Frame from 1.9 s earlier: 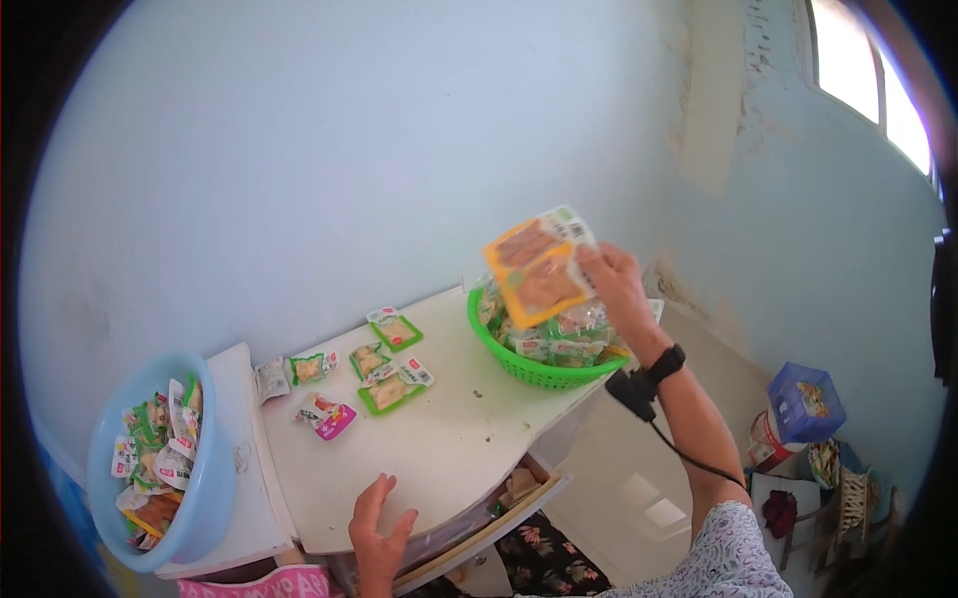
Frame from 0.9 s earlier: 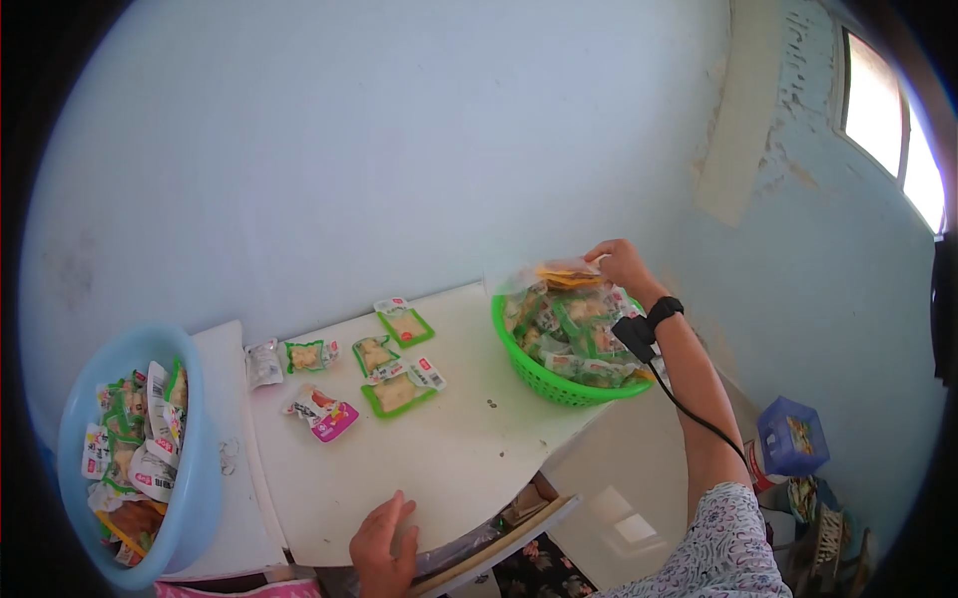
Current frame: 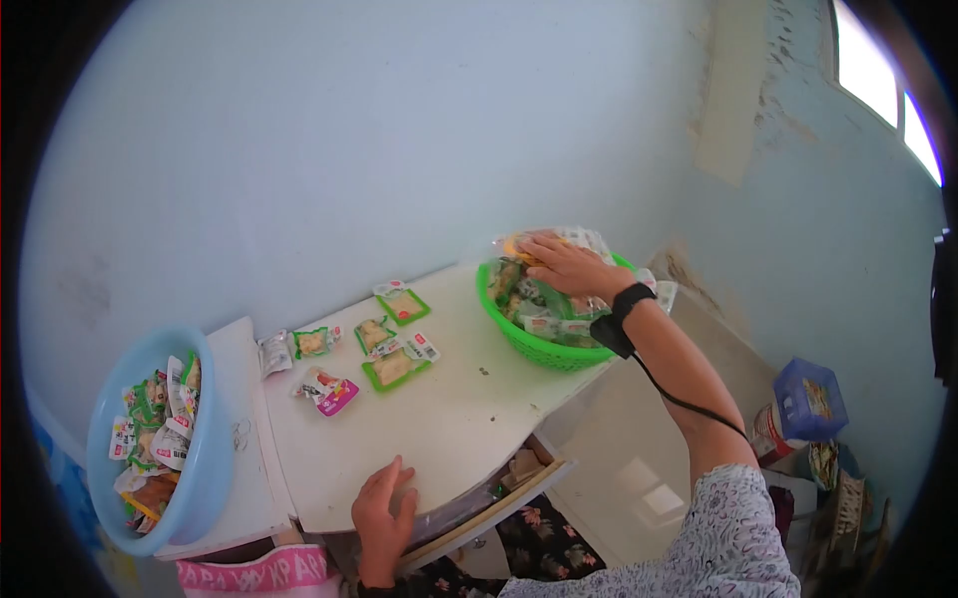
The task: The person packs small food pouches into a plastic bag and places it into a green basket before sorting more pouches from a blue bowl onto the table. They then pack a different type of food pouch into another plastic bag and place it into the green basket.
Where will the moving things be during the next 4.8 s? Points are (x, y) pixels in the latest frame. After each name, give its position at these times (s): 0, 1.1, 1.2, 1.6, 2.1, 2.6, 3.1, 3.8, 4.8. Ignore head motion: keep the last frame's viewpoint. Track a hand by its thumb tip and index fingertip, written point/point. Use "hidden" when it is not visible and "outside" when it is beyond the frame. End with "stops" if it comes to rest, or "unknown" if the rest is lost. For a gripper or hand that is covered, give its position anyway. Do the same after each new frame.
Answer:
light blue plastic basin: (160, 441) (160, 441) (160, 441) (160, 441) (154, 439) (156, 424) (191, 338) (231, 290) (149, 409)
heap of assorted snack pouches: (156, 438) (156, 438) (156, 438) (156, 438) (156, 438) (163, 414) (231, 337) (371, 369) (390, 371)
left hand: (412, 493)/(399, 460) (383, 561)/(377, 550) (381, 562)/(377, 554) (391, 564)/(385, 554) (106, 534)/(104, 530) (78, 457)/(75, 456) (136, 237)/(117, 199) (235, 200)/(236, 151) (78, 466)/(64, 445)
right hand: (530, 271)/(522, 244) (516, 489)/(514, 486) (515, 500)/(514, 496) (507, 506)/(509, 505) (503, 509)/(506, 509) (500, 508)/(505, 507) (505, 508)/(512, 507) stops

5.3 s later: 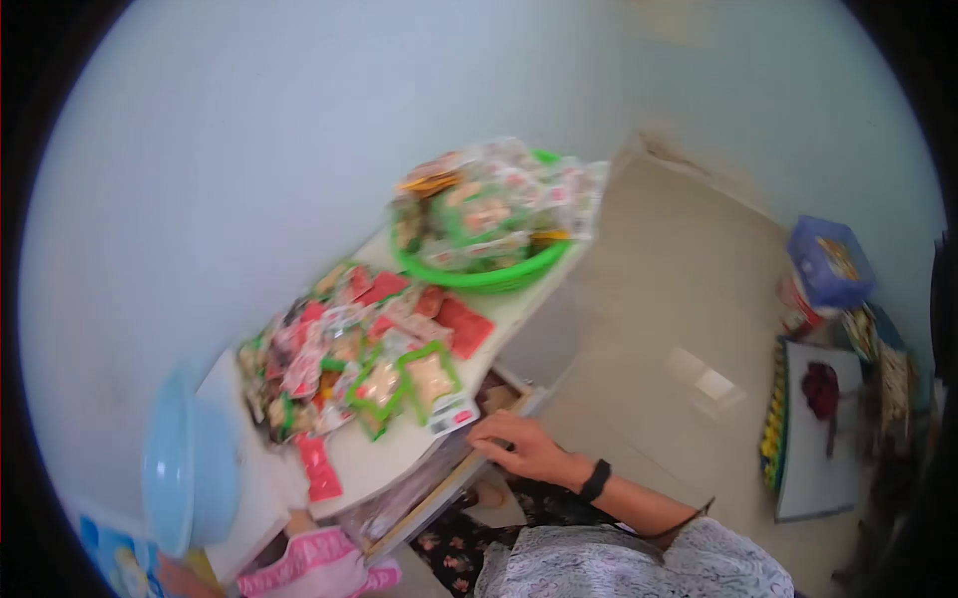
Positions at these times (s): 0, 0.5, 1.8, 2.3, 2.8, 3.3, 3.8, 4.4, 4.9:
clear bag of yellow snack pouches: (434, 175) (434, 175) (434, 175) (434, 175) (434, 175) (434, 175) (434, 175) (434, 175) (503, 168)
green plastic basket: (486, 226) (486, 226) (486, 226) (486, 226) (486, 226) (486, 226) (486, 226) (545, 240) (547, 244)
light blue plastic basin: (187, 460) (187, 437) stops
left hand: (166, 555)/(158, 559) (322, 470)/(294, 450) (465, 583)/(467, 576) (470, 578)/(477, 569) (464, 576)/(469, 568) (475, 576)/(479, 563) (438, 452)/(438, 418) (489, 293)/(500, 296) (489, 295)/(495, 298)
right hand: (477, 452)/(478, 447) (482, 463)/(493, 458) (482, 457)/(488, 455) (470, 460)/(477, 463) (480, 492)/(483, 489) (529, 466)/(522, 460) (672, 336)/(659, 328) (666, 258)/(639, 256) (647, 260)/(628, 255)

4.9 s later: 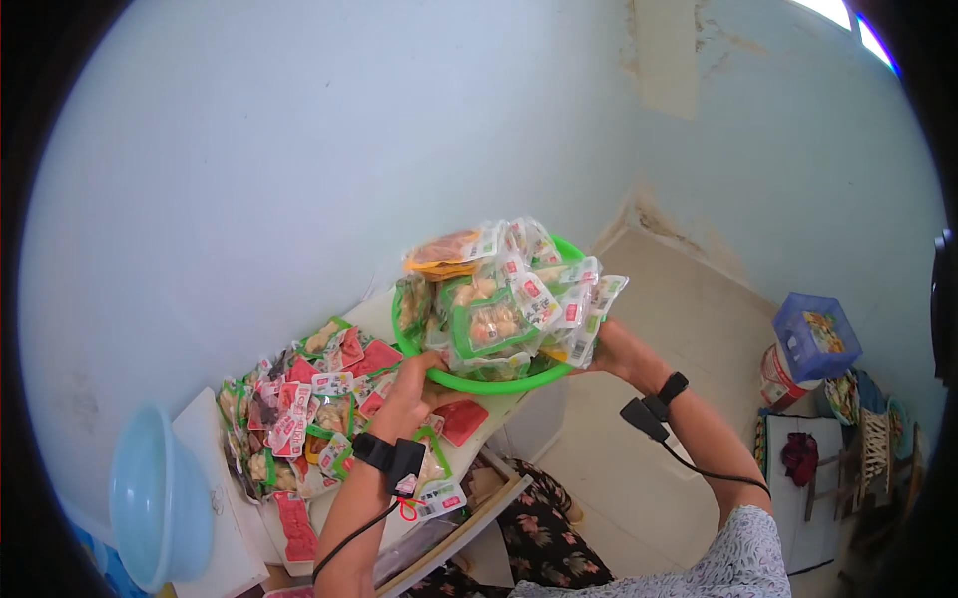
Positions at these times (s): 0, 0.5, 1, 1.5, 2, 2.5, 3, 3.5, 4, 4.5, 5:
clear bag of yellow snack pouches: (452, 251) (480, 267) (564, 328) (615, 397) (625, 423) (626, 434) (626, 447) (628, 454) (631, 440) (628, 434) (624, 448)
green plastic basket: (494, 315) (514, 338) (597, 378) (628, 434) (629, 453) (627, 458) (626, 466) (627, 462) (636, 460) stops
left hand: (442, 357)/(448, 360) (458, 368)/(465, 360) (550, 411)/(550, 400) (584, 468)/(583, 463) (582, 473)/(584, 473) (580, 473)/(581, 473) (575, 488)/(574, 491) (581, 472)/(575, 477) (584, 432)/(583, 442) (601, 420)/(600, 429) (602, 427)/(599, 431)
right hand: (575, 313)/(562, 314) (588, 326)/(584, 324) (652, 379)/(651, 375) (664, 447)/(671, 444) (660, 478)/(665, 476) (655, 489)/(661, 486) (646, 495)/(652, 494) (638, 507)/(642, 504) (619, 469)/(617, 476) (626, 416)/(641, 406) (634, 424)/(636, 419)

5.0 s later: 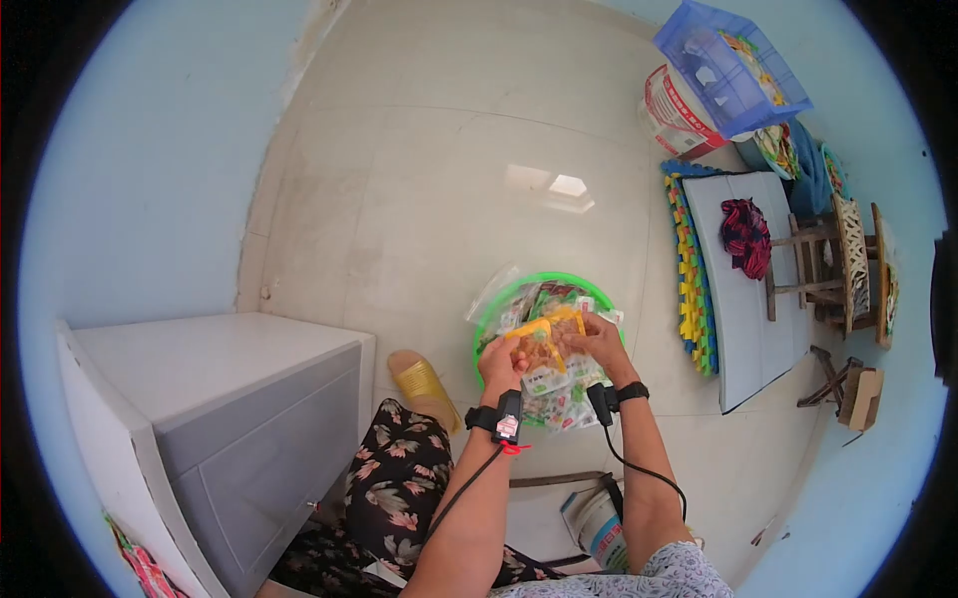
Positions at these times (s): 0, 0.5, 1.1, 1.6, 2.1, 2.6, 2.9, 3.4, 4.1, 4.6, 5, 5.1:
clear bag of yellow snack pouches: (545, 342) (543, 327) (576, 313) stops
heap of assorted snack pouches: (142, 561) (142, 561) (142, 561) (142, 561) (142, 561) (142, 561) (142, 561) (184, 566) (174, 520) stops
clear zip bag: hidden hidden hidden hidden hidden outside outside (289, 594) outside outside outside outside
red snack pouch: outside outside outside outside outside outside outside (234, 584) (242, 583) stops
green-edged snack pouch: outside outside outside outside outside outside outside (190, 540) (211, 534) stops
green-edged snack pouch: outside outside outside outside outside outside outside (193, 552) (197, 542) stops
left hand: (514, 337)/(509, 334) (512, 334)/(497, 324) outside/(552, 588) outside outside outside outside outside/(237, 596) outside outside outside outside
right hand: (564, 336)/(566, 318) (571, 332)/(576, 314) (495, 451)/(487, 450) outside outside outside outside (232, 580)/(227, 582) outside outside outside outside

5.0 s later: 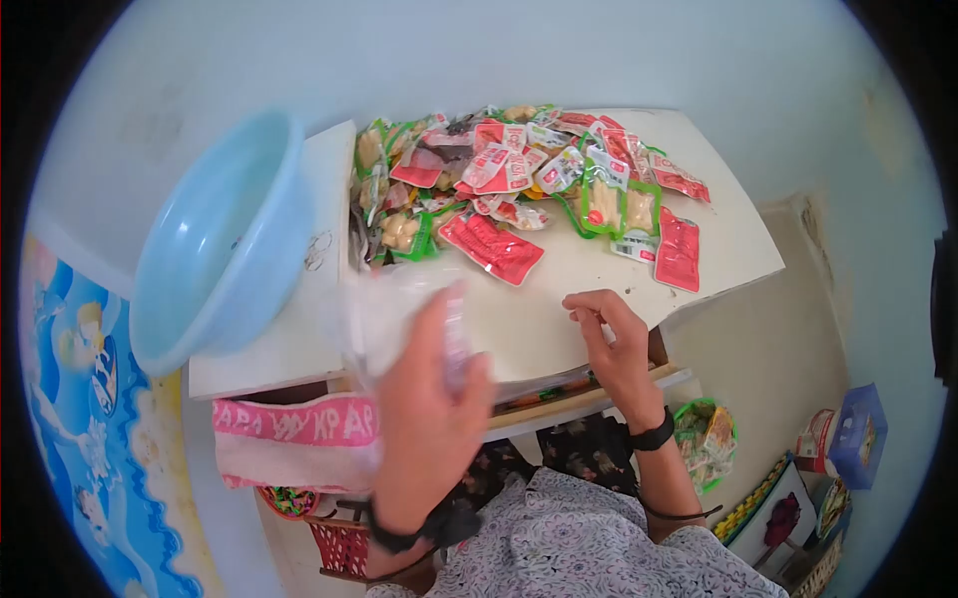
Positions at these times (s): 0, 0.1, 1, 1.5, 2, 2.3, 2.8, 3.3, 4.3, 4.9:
clear zip bag: (401, 321) (443, 321) (499, 320) (495, 311) (503, 308) (499, 311) (489, 317) (503, 315) (487, 314) (451, 319)
red snack pouch: (677, 250) (677, 250) (677, 250) (677, 250) (686, 260) (691, 290) (703, 323) (622, 345) (502, 318) (447, 328)
left hand: (468, 369)/(431, 295) (556, 351)/(523, 280) (443, 355)/(423, 312) (558, 350)/(542, 323) (580, 341)/(556, 333) (566, 345)/(558, 341) (557, 349)/(542, 348) (564, 347)/(557, 347) (565, 355)/(560, 347) (525, 353)/(522, 349)
right hand: (584, 312)/(575, 298) (600, 319)/(599, 296) (586, 327)/(593, 295) (616, 310)/(631, 286) (686, 299)/(698, 283) (700, 315)/(725, 304) (734, 327)/(733, 327) (654, 341)/(658, 344) (563, 321)/(571, 298) (560, 272)/(547, 264)

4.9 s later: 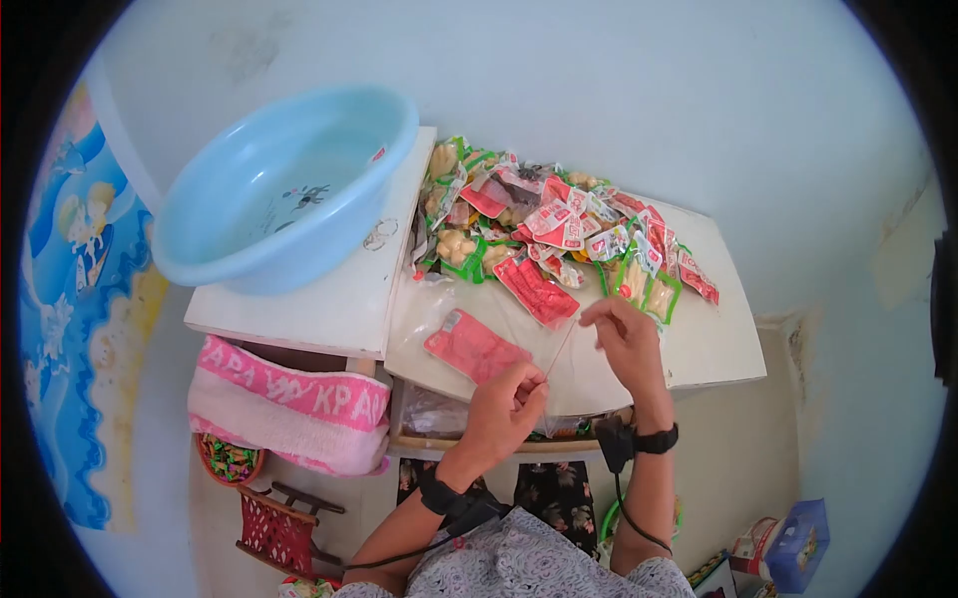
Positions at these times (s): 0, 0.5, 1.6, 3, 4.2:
clear zip bag: (486, 341) (482, 338) (490, 344) (539, 346) (538, 340)
red snack pouch: (476, 348) (474, 348) (481, 350) (513, 366) (544, 372)
red snack pouch: (536, 289) (532, 288) (628, 350) (539, 332) (541, 320)
left hand: (544, 389)/(542, 385) (540, 390)/(536, 384) (542, 391)/(540, 386) (599, 421)/(600, 406) (534, 376)/(534, 350)
right hand: (593, 328)/(584, 318) (549, 326)/(556, 293) (643, 363)/(650, 365) (574, 355)/(617, 295) (584, 348)/(624, 307)

